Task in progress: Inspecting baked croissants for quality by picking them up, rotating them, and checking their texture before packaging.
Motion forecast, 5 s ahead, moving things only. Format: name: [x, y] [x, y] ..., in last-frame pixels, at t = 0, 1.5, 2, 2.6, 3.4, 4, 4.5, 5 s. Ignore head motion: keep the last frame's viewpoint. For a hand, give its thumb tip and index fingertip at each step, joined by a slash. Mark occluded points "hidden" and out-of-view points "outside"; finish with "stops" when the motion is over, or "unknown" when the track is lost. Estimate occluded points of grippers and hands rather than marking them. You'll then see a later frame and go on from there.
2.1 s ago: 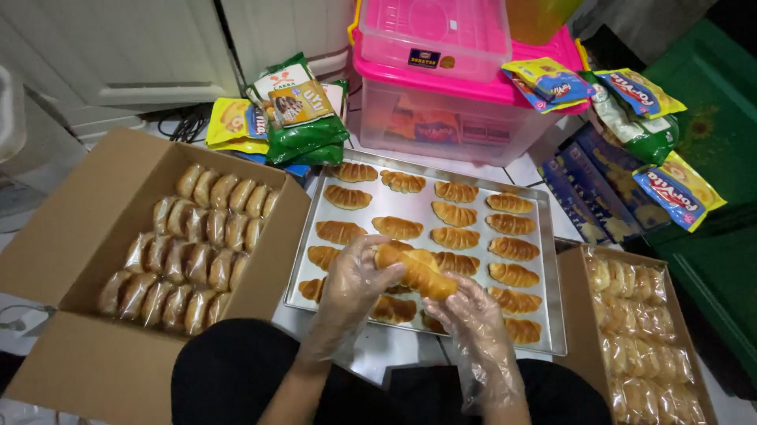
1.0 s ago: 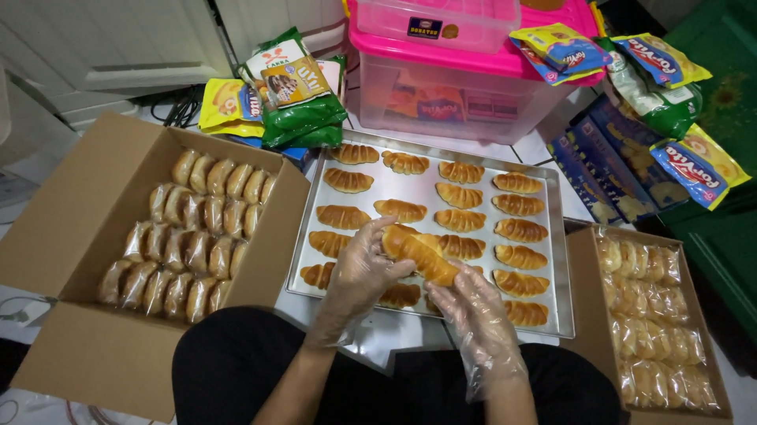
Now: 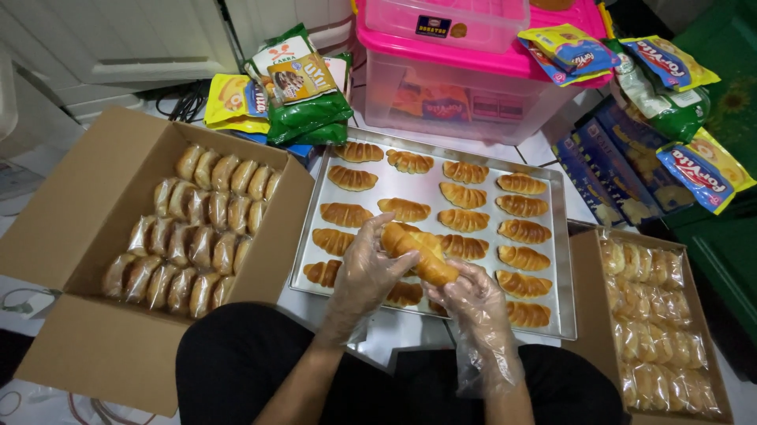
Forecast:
golden baked croissant: [420, 253] [426, 248] [430, 250] [431, 250] [432, 254] [434, 255] stops
left hand: [414, 257]/[396, 216] [427, 266]/[397, 212] [417, 260]/[404, 218] [407, 249]/[402, 219] [412, 254]/[409, 225] [416, 258]/[411, 227] [421, 261]/[414, 229] [430, 263]/[419, 228]
right hand: [449, 287]/[450, 262] [449, 284]/[453, 259] [468, 273]/[463, 256] [459, 280]/[464, 253] [451, 285]/[460, 260] [457, 281]/[462, 262] [447, 286]/[461, 260] [460, 277]/[466, 263]

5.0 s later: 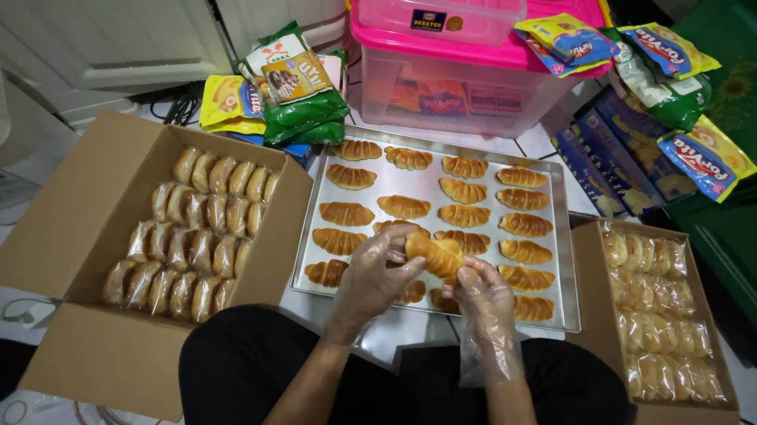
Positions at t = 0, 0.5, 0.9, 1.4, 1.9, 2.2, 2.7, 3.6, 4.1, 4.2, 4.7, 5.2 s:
golden baked croissant: [438, 256] [426, 254] [426, 256] [425, 251] [426, 251] [426, 251] [425, 251] [419, 254] stops
left hand: [431, 261]/[419, 226] [417, 246]/[405, 219] [406, 248]/[406, 228] [415, 259]/[409, 223] [421, 254]/[400, 214] [429, 265]/[404, 215] [430, 264]/[400, 213] [430, 271]/[400, 216] [407, 248]/[407, 220] stops
right hand: [461, 274]/[467, 259] [443, 290]/[452, 265] [442, 290]/[448, 261] [452, 277]/[453, 256] [440, 288]/[454, 255] [445, 284]/[455, 253] [439, 291]/[456, 252] [431, 292]/[445, 260] [457, 277]/[447, 261] [459, 276]/[446, 260] [441, 289]/[447, 261] [453, 276]/[446, 263]

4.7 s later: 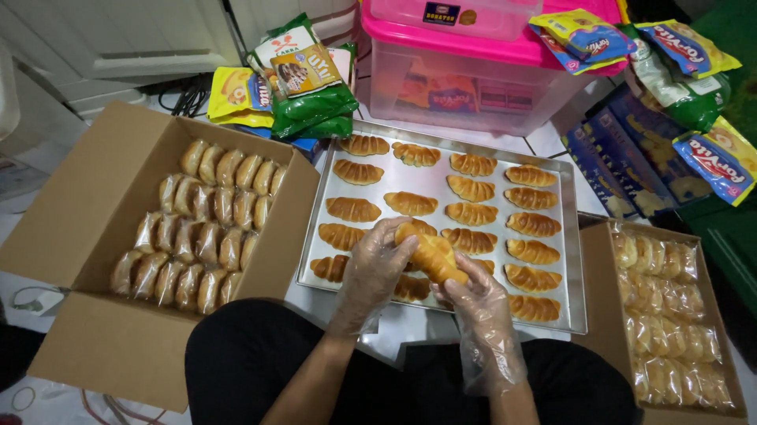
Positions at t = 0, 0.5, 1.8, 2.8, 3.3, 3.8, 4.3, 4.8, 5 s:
golden baked croissant: [432, 254] [431, 254] [438, 262] [431, 255] [433, 253] [426, 261] [427, 258] [461, 263] [478, 271]
left hand: [415, 244]/[416, 224] [419, 249]/[420, 220] [427, 269]/[427, 228] [413, 243]/[416, 222] [425, 255]/[421, 219] [417, 254]/[413, 226] [416, 251]/[418, 224] [436, 282]/[443, 219] [452, 303]/[456, 232]
right hand: [448, 287]/[455, 258] [461, 274]/[453, 260] [467, 280]/[448, 272] [441, 293]/[456, 253] [458, 282]/[455, 257] [440, 298]/[448, 266] [454, 282]/[452, 261] [514, 292]/[492, 259] [545, 301]/[511, 262]

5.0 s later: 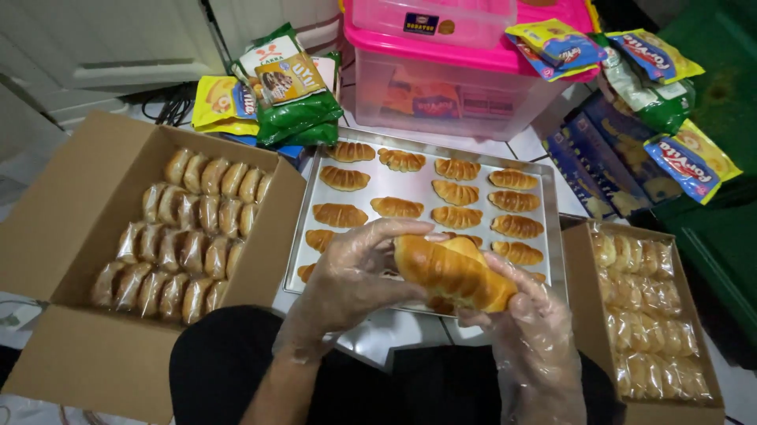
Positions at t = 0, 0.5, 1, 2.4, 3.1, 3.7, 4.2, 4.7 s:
golden baked croissant: [454, 273] [475, 290] [438, 276] [418, 263] [412, 258] [425, 254] [412, 257] [411, 261]
left hand: [427, 304]/[430, 235] [443, 321]/[456, 251] [432, 290]/[429, 228] [384, 214]/[438, 242] [384, 215]/[422, 229] [407, 227]/[430, 216] [394, 227]/[418, 213] [387, 216]/[438, 219]
right hand: [520, 300]/[488, 264] [517, 328]/[513, 260] [486, 320]/[467, 283] [423, 331]/[425, 281] [420, 331]/[424, 275] [437, 310]/[432, 272] [430, 327]/[431, 271] [434, 318]/[410, 272]

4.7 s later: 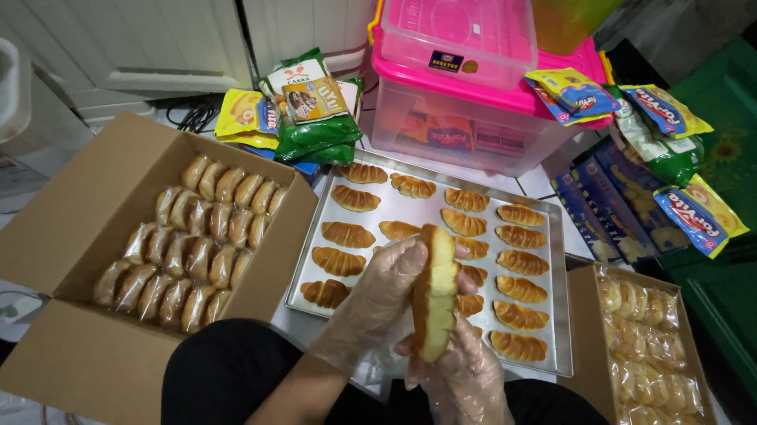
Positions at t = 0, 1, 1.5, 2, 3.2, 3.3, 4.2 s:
golden baked croissant: [434, 293] [428, 293] [444, 294] [459, 309] [466, 322] [466, 319] [451, 304]
left hand: [419, 248]/[463, 254] [417, 240]/[457, 247] [422, 257]/[450, 247] [432, 309]/[445, 266] [440, 332]/[454, 288] [439, 332]/[452, 286] [426, 327]/[433, 271]
right hand: [452, 352]/[428, 302] [435, 347]/[422, 303] [476, 354]/[458, 301] [514, 361]/[490, 310] [515, 370]/[506, 322] [517, 366]/[509, 319] [494, 350]/[496, 307]

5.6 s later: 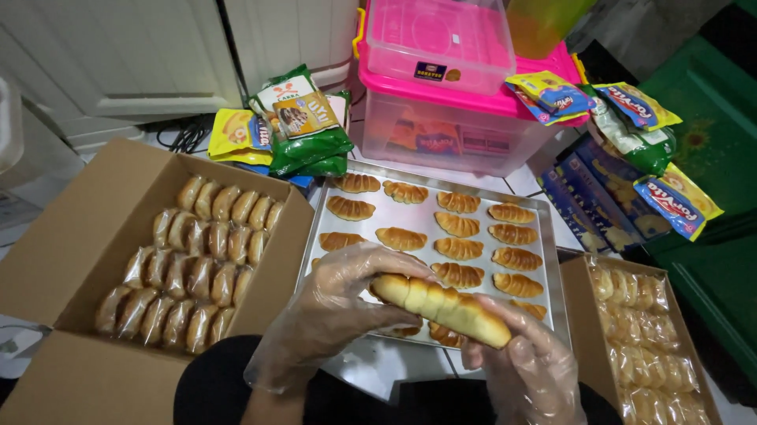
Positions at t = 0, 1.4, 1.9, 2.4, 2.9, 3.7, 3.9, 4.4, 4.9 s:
golden baked croissant: [441, 309] [447, 285] [439, 280] [442, 280] [441, 282] [439, 277] [440, 276] [438, 268] [445, 267]
left hand: [419, 328]/[427, 283] [421, 293]/[417, 229] [410, 269]/[410, 217] [411, 270]/[415, 222] [402, 272]/[416, 235] [406, 245]/[432, 238] [411, 241]/[436, 231] [416, 252]/[428, 236] [419, 265]/[426, 226]
right hand: [521, 344]/[483, 302] [501, 332]/[483, 291] [473, 337]/[483, 297] [468, 340]/[475, 302] [465, 347]/[473, 313] [449, 341]/[468, 310] [446, 339]/[467, 309] [452, 330]/[468, 296] [468, 324]/[483, 289]

